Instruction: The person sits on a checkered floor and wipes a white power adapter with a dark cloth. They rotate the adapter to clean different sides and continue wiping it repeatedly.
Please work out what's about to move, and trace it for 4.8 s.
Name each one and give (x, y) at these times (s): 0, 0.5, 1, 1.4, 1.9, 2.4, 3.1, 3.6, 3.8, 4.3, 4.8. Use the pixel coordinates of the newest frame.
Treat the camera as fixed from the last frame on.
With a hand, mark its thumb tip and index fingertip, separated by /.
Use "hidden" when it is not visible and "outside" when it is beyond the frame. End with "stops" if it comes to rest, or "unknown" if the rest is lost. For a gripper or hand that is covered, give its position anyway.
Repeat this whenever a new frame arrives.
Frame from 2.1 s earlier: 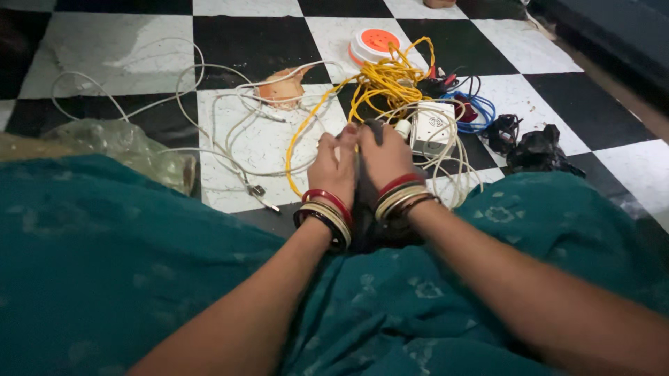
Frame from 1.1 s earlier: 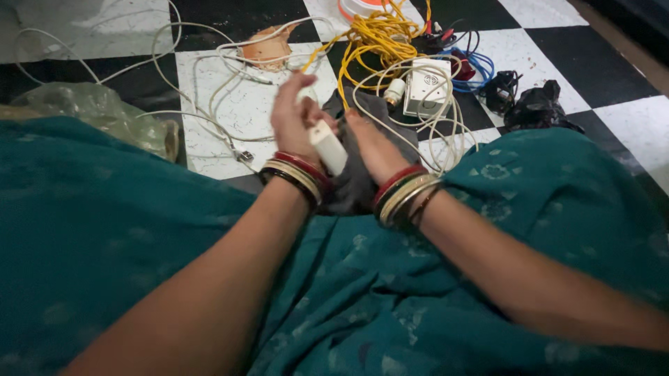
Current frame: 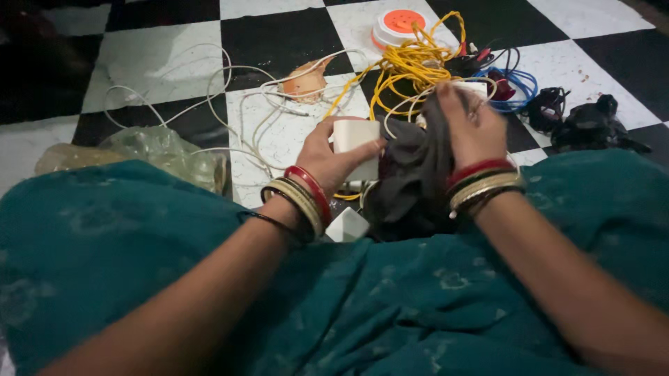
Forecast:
white power adapter: (356, 148) (367, 171) (362, 154) (368, 168) (358, 162) (351, 154) (355, 158) (358, 154) (354, 155) (357, 156) (350, 150)
dark gray cloth: (414, 172) (396, 185) (396, 175) (385, 193) (392, 193) (384, 190) (384, 195) (384, 192) (383, 195) (383, 192) (388, 186)
left hand: (375, 147)/(354, 129) (384, 179)/(365, 142) (381, 166)/(351, 139) (380, 183)/(361, 155) (375, 178)/(362, 153) (368, 164)/(349, 148) (380, 175)/(366, 143) (375, 172)/(365, 148) (370, 167)/(355, 129) (376, 164)/(362, 136) (372, 159)/(351, 125)
right hand: (445, 88)/(441, 87) (365, 127)/(352, 131) (407, 114)/(407, 115) (370, 148)/(370, 149) (379, 156)/(373, 157) (370, 161)/(369, 159) (363, 148)/(363, 145) (366, 151)/(370, 150) (357, 136)/(360, 137) (359, 136)/(363, 134) (346, 127)/(357, 119)

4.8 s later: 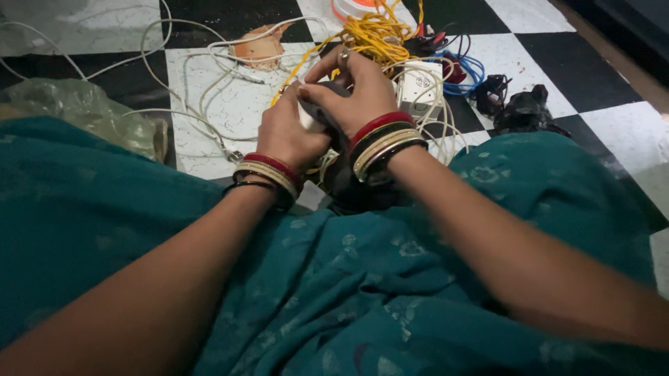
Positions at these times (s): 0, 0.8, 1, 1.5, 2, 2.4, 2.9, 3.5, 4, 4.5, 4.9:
white power adapter: (310, 117) (292, 106) (306, 113) (295, 137) (269, 104) (283, 123) (284, 128) (275, 112) (286, 117) (284, 114) (314, 129)
dark gray cloth: (349, 157) (412, 123) (417, 103) (323, 130) (333, 132) (326, 150) (328, 158) (341, 141) (336, 168) (324, 162) (347, 168)
left hand: (334, 127)/(312, 91) (305, 72)/(289, 80) (292, 57)/(312, 80) (249, 63)/(306, 75) (242, 77)/(284, 65) (253, 80)/(297, 73) (255, 82)/(298, 82) (254, 81)/(288, 80) (232, 78)/(283, 81) (229, 83)/(274, 89) (282, 80)/(293, 83)
right hand: (307, 90)/(319, 83) (475, 45)/(474, 42) outside/(500, 2) (278, 108)/(310, 64) (269, 129)/(317, 100) (297, 87)/(293, 101) (283, 97)/(309, 105) (277, 142)/(297, 128) (356, 104)/(328, 116) (301, 122)/(303, 88) (360, 100)/(374, 90)

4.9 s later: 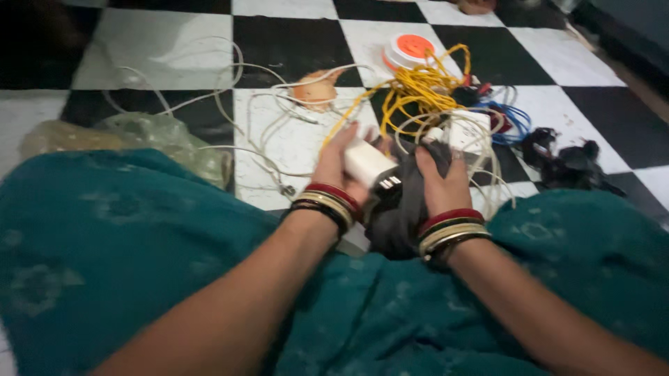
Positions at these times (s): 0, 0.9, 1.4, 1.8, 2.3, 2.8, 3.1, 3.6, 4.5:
white power adapter: (372, 167) (344, 154) (373, 182) (369, 176) (368, 169) (332, 159) (334, 171) (362, 175) (405, 160)
dark gray cloth: (402, 207) (473, 150) (430, 178) (420, 195) (431, 181) (389, 205) (385, 204) (392, 208) (417, 201)
left hand: (349, 122)/(356, 124) (314, 120)/(334, 119) (379, 134)/(386, 147) (377, 130)/(383, 130) (346, 120)/(365, 137) (292, 144)/(332, 136) (310, 148)/(343, 141) (346, 129)/(360, 147) (417, 148)/(389, 154)
right hand: (421, 146)/(434, 137) (457, 121)/(457, 100) (470, 142)/(488, 130) (462, 137)/(461, 113) (452, 103)/(441, 116) (382, 174)/(376, 161) (366, 161)/(363, 151) (389, 163)/(361, 153) (444, 139)/(425, 140)

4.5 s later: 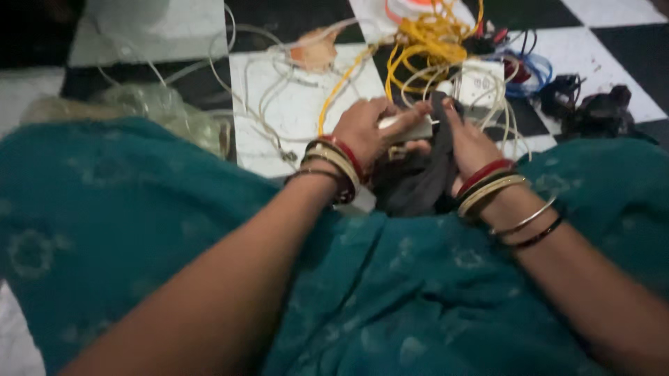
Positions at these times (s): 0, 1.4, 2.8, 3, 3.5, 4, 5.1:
white power adapter: (408, 128) (392, 133) (383, 131) (383, 134) (370, 125) (363, 142) hidden
dark gray cloth: (423, 172) (419, 177) (419, 171) (418, 172) (445, 164) (405, 175) (405, 159)
left hand: (418, 114)/(391, 124) (412, 116)/(397, 126) (401, 112)/(390, 139) (404, 115)/(392, 147) (362, 86)/(379, 118) (344, 105)/(368, 117) (328, 105)/(358, 102)
right hand: (450, 103)/(430, 107) (407, 151)/(418, 110) (406, 139)/(434, 129) (413, 142)/(436, 128) (489, 80)/(487, 75) (389, 112)/(396, 96) (341, 122)/(366, 80)

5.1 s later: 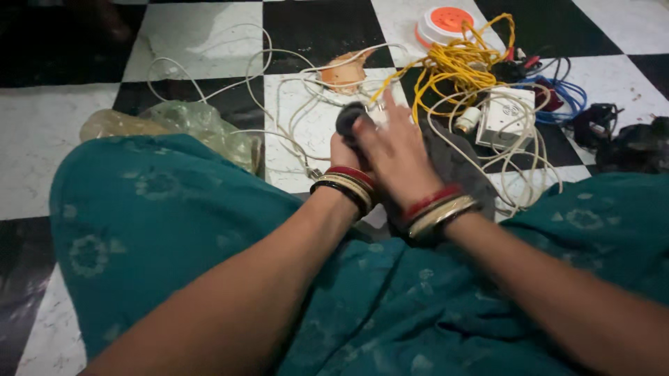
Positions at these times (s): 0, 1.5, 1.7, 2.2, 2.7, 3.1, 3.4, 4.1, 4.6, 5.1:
white power adapter: hidden (391, 142) (395, 151) (390, 137) (389, 151) (375, 150) (397, 145) (401, 147) (382, 160) (382, 126)
dark gray cloth: (429, 172) (415, 185) (424, 188) (411, 184) (421, 187) (410, 179) (420, 187) (425, 180) (405, 178) (409, 179)
left hand: (354, 117)/(384, 114) (372, 123)/(394, 129) (381, 114)/(412, 116) (368, 109)/(393, 105) (375, 108)/(402, 110) (342, 92)/(394, 101) (365, 96)/(414, 113) (378, 96)/(401, 119) (359, 115)/(393, 117) (359, 113)/(388, 117)
right hand: (367, 134)/(393, 94) (388, 155)/(406, 124) (405, 114)/(421, 114) (378, 144)/(396, 114) (416, 129)/(416, 126) (379, 129)/(386, 120) (419, 104)/(428, 117) (421, 98)/(426, 117) (372, 127)/(388, 117) (374, 155)/(388, 131)

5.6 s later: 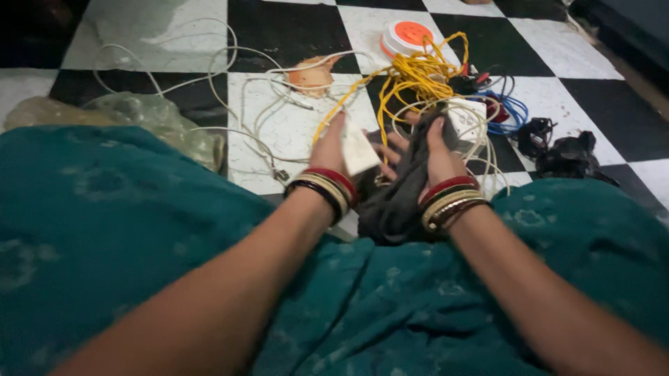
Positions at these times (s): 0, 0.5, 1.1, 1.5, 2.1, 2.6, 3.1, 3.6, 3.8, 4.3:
white power adapter: (358, 148) (369, 148) (369, 146) (365, 154) (358, 167) (353, 164) (346, 157) (331, 168) (338, 161) (341, 166)
dark gray cloth: (402, 188) (391, 186) (389, 193) (414, 178) (393, 208) (386, 194) (387, 195) (390, 204) (393, 200) (386, 212)
left hand: (338, 110)/(364, 121) (349, 102)/(378, 112) (348, 116)/(366, 133) (326, 119)/(359, 110) (320, 116)/(376, 120) (328, 116)/(371, 114) (331, 116)/(355, 108) (299, 121)/(345, 113) (291, 120)/(349, 114) (273, 121)/(327, 102)
right hand: (439, 119)/(407, 118) (409, 81)/(370, 102) (380, 90)/(377, 95) (327, 131)/(318, 103) (361, 108)/(349, 103) (354, 101)/(352, 93) (324, 102)/(318, 81) (296, 125)/(302, 123) (304, 98)/(294, 101) (277, 138)/(272, 125)

